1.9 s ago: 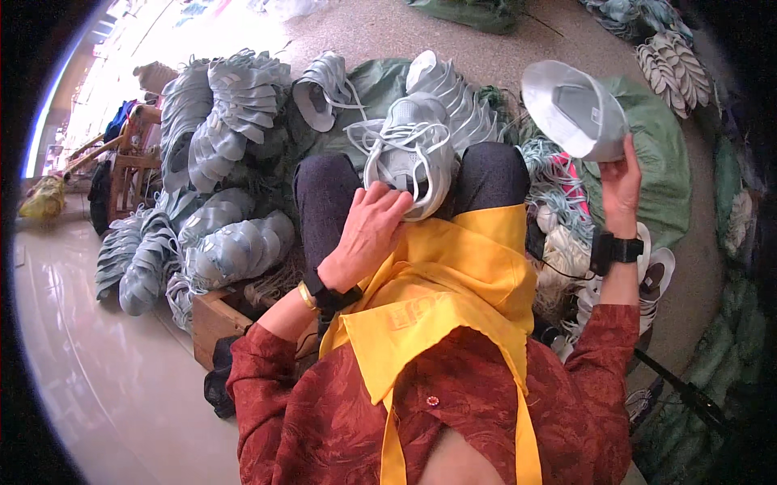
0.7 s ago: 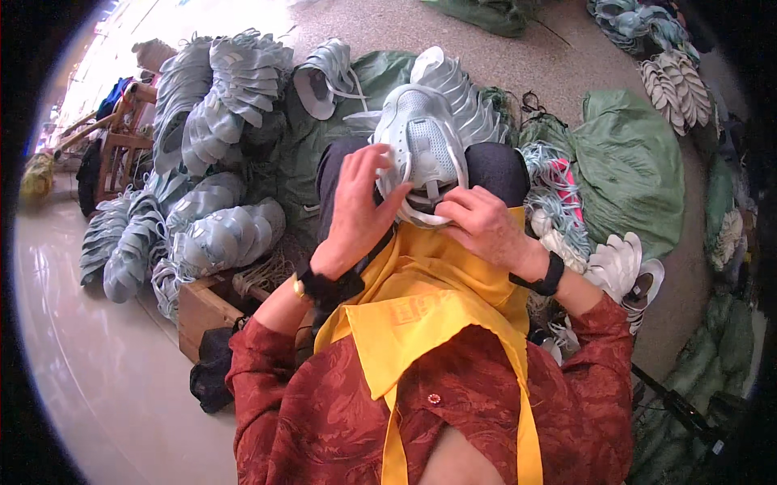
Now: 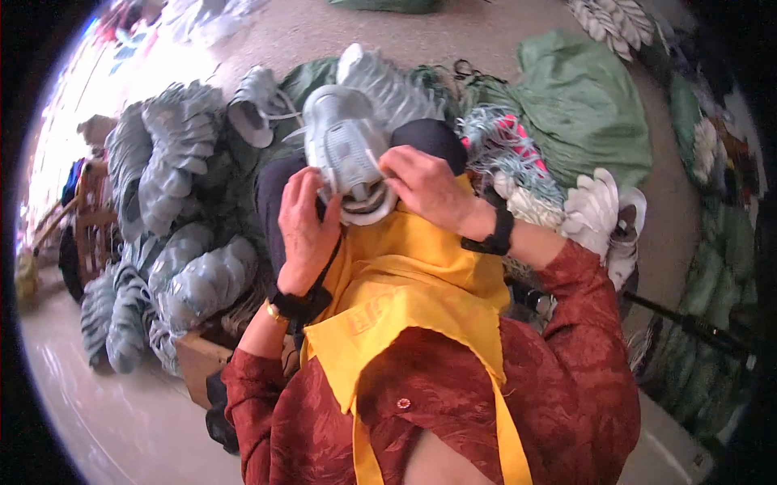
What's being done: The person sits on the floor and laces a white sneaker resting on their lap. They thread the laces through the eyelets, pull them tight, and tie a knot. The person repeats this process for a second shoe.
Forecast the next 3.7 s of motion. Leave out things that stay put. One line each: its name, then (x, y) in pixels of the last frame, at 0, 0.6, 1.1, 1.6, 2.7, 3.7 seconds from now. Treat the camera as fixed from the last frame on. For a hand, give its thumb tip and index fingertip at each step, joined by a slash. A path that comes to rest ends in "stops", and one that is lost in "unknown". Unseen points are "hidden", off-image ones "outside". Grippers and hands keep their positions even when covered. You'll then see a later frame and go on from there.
pale flat shoelace: hidden hidden hidden (480, 146) (422, 164) (360, 181)
left hand: (332, 194)/(321, 172) (328, 205)/(319, 194) (326, 212)/(319, 199) (326, 209)/(317, 195) (326, 192)/(323, 199) (351, 180)/(334, 175)
right hand: (391, 180)/(388, 167) (463, 153)/(460, 151) (454, 147)/(458, 149) (477, 157)/(475, 159) (514, 139)/(512, 141) (370, 172)/(372, 173)

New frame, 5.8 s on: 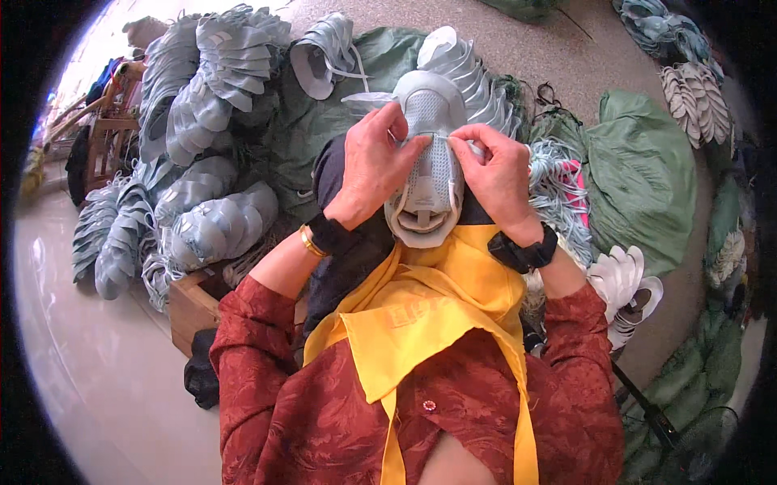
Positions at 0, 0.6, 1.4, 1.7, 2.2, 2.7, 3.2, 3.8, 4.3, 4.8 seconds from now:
pale flat shoelace: (439, 136) (439, 135) (431, 135) (426, 137) (422, 136) (424, 136) (388, 137) (401, 138) (417, 134) (400, 133)
left hand: (425, 142)/(400, 135) (426, 137)/(398, 135) (420, 141)/(397, 137) (416, 141)/(398, 137) (414, 137)/(408, 131) (415, 131)/(409, 126) (301, 150)/(298, 151) (328, 160)/(321, 159) (298, 159)/(295, 158) (169, 193)/(168, 196)
right hand: (455, 140)/(460, 137) (451, 134)/(458, 133) (442, 135)/(446, 132) (439, 134)/(445, 133) (434, 134)/(436, 128) (433, 132)/(440, 124) (468, 152)/(466, 133) (473, 162)/(472, 146) (534, 160)/(530, 150) (578, 183)/(573, 177)

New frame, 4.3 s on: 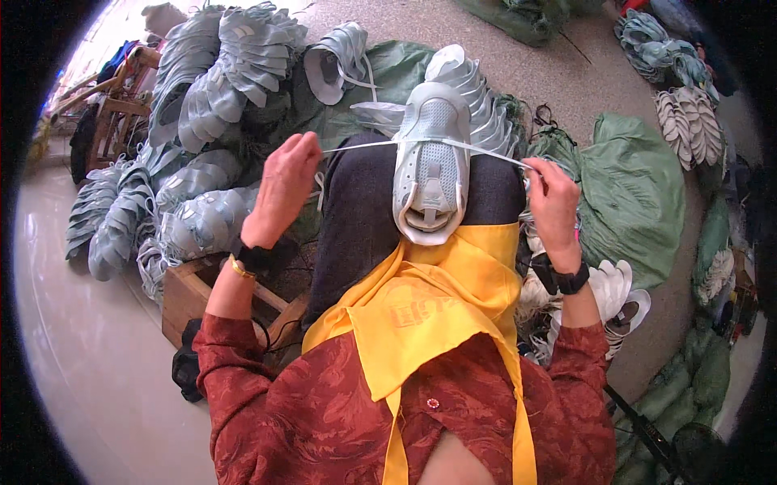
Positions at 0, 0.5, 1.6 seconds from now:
pale flat shoelace: (427, 139) (410, 138) (371, 131)
left hand: (313, 153)/(310, 153) (176, 177)/(175, 179) (153, 191)/(152, 193)
right hand: (531, 170)/(527, 161) (570, 196)/(566, 190) (532, 174)/(532, 157)

